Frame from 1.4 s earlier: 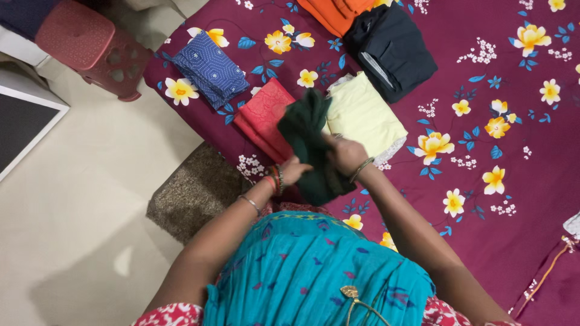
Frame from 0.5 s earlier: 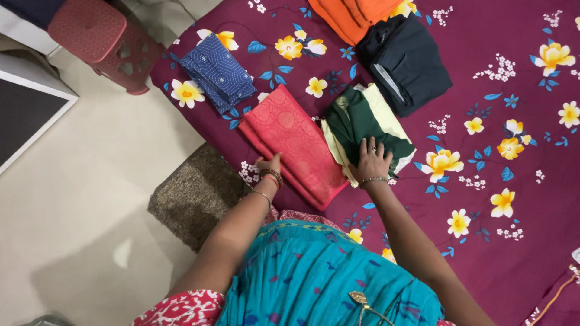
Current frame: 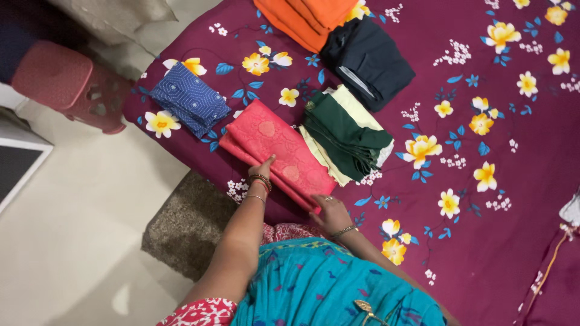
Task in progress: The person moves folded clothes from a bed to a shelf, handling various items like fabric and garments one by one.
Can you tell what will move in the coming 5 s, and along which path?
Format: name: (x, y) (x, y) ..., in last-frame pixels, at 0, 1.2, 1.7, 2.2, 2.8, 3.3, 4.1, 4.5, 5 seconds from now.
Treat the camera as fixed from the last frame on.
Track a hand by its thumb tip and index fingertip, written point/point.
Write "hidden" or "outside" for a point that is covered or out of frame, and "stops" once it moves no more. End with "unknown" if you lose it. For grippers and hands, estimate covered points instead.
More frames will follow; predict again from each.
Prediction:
coral red folded sari: (277, 156) outside outside outside outside outside outside hidden hidden
left hand: (276, 156)/(264, 166) outside outside outside outside outside outside (407, 311)/(395, 287) (338, 245)/(331, 228)
right hand: (311, 213)/(313, 195) outside outside outside outside outside outside outside (350, 317)/(347, 284)

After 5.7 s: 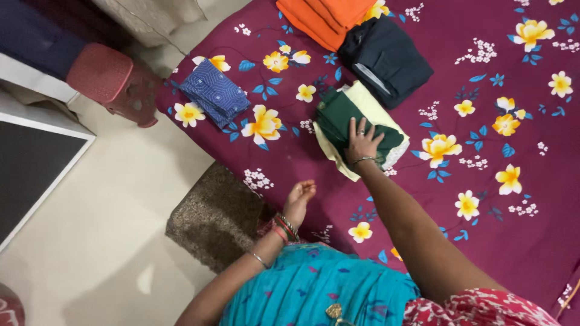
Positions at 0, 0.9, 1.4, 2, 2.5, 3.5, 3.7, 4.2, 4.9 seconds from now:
dark green folded garment: (353, 129) (359, 135) (353, 127) (352, 132) (277, 168) (227, 183) (214, 187) (239, 170) (228, 176)
pale yellow folded garment: (370, 107) (370, 107) (370, 107) (348, 120) (327, 133) (255, 147) (257, 148) (284, 136) (281, 146)
white lace folded cloth: (395, 156) (395, 156) (395, 156) (395, 156) (395, 156) (363, 124) (360, 121) (384, 85) (266, 144)
left hand: (312, 190)/(312, 183) (328, 156)/(329, 156) (361, 135)/(356, 125) (336, 138)/(321, 123) (317, 127)/(321, 124) (257, 133)/(269, 125) (252, 138)/(266, 129) (266, 127)/(283, 119) (262, 142)/(283, 136)
right hand: (344, 149)/(355, 120) (381, 121)/(389, 121) (387, 123)/(391, 113) (376, 130)/(380, 122) (320, 172)/(317, 140) (357, 137)/(357, 115) (371, 126)/(368, 112) (384, 107)/(391, 79) (228, 186)/(232, 137)

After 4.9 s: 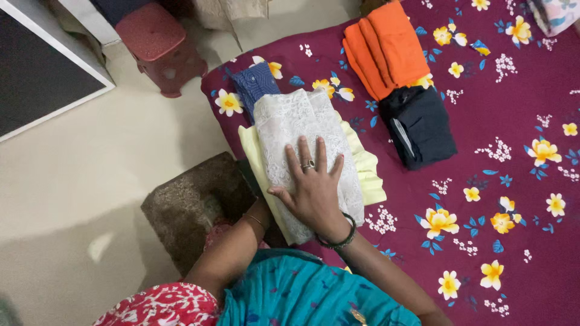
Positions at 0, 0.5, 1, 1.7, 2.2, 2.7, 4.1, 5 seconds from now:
dark green folded garment: (248, 177) (153, 148) (55, 127) (132, 10) outside outside outside outside
pale yellow folded garment: (313, 168) (198, 133) (83, 88) outside outside outside outside outside
white lace folded cloth: (306, 161) (195, 122) (76, 69) outside outside outside outside outside
left hand: (299, 158)/(320, 160) (196, 113)/(222, 118) (108, 76)/(139, 79) outside outside outside outside outside
right hand: (268, 189)/(290, 146) (125, 140)/(149, 90) (17, 103)/(30, 49) outside outside outside outside outside

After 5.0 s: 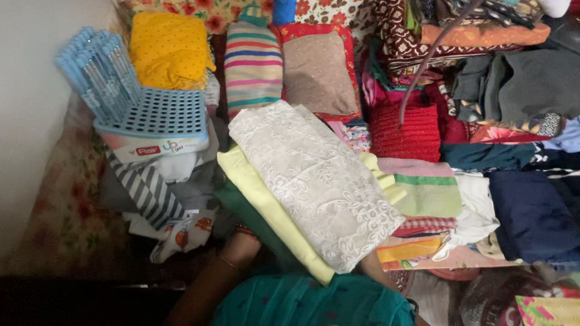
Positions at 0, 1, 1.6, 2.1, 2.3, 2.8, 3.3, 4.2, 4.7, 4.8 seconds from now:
dark green folded garment: (254, 222) (209, 55) (225, 81) (196, 75) (196, 75) (196, 75) hidden hidden hidden hidden
pale yellow folded garment: (276, 216) (203, 28) (218, 62) (195, 60) (195, 60) (195, 60) hidden hidden hidden hidden
white lace folded cloth: (315, 183) outside (197, 18) (184, 19) (184, 19) (184, 19) hidden hidden hidden hidden
left hand: (272, 189)/(292, 190) (153, 27)/(169, 22) (224, 8)/outside (271, 45)/(238, 8) (327, 99)/(306, 53) (369, 288)/(369, 232) outside outside outside outside
right hand: (400, 223)/(391, 206) (264, 4)/(251, 1) (266, 34)/(257, 31) (261, 160)/(260, 142) (291, 176)/(296, 155) (359, 300)/(383, 280) outside outside outside outside

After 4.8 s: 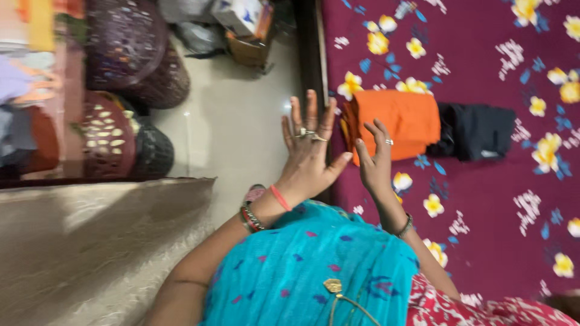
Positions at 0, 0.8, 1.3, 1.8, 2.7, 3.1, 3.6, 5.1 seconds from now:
orange folded cloth: (397, 120) (396, 119) (400, 112) (328, 106) (267, 126) (257, 127) hidden hidden
orange folded cloth: (399, 152) (399, 152) (399, 152) (399, 152) (388, 129) (393, 103) (244, 88) outside
left hand: (352, 157)/(331, 103) (339, 165)/(318, 118) (324, 159)/(300, 115) (265, 118)/(303, 112) (207, 130)/(234, 108) (203, 126)/(235, 112) (180, 108)/(218, 93) outside
right hand: (359, 141)/(366, 126) (385, 128)/(378, 129) (395, 103)/(389, 96) (356, 141)/(344, 118) (383, 131)/(373, 131) (402, 117)/(394, 108) (293, 97)/(287, 95) outside

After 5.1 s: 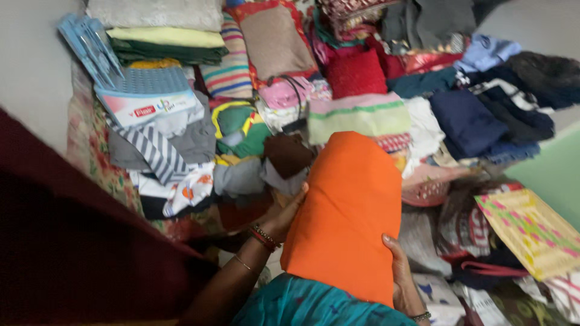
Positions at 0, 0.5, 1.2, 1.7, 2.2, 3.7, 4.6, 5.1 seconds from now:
orange folded cloth: (346, 216) (313, 126) (275, 26) (273, 17) (273, 17) hidden hidden hidden
left hand: (301, 187)/(320, 185) (284, 142)/(289, 128) (259, 41)/(249, 38) (302, 46)/(277, 16) (350, 127)/(333, 90) outside outside outside
right hand: (385, 238)/(364, 232) (351, 138)/(338, 139) (296, 23)/(292, 27) (307, 55)/(320, 40) (334, 171)/(347, 156) outside outside outside

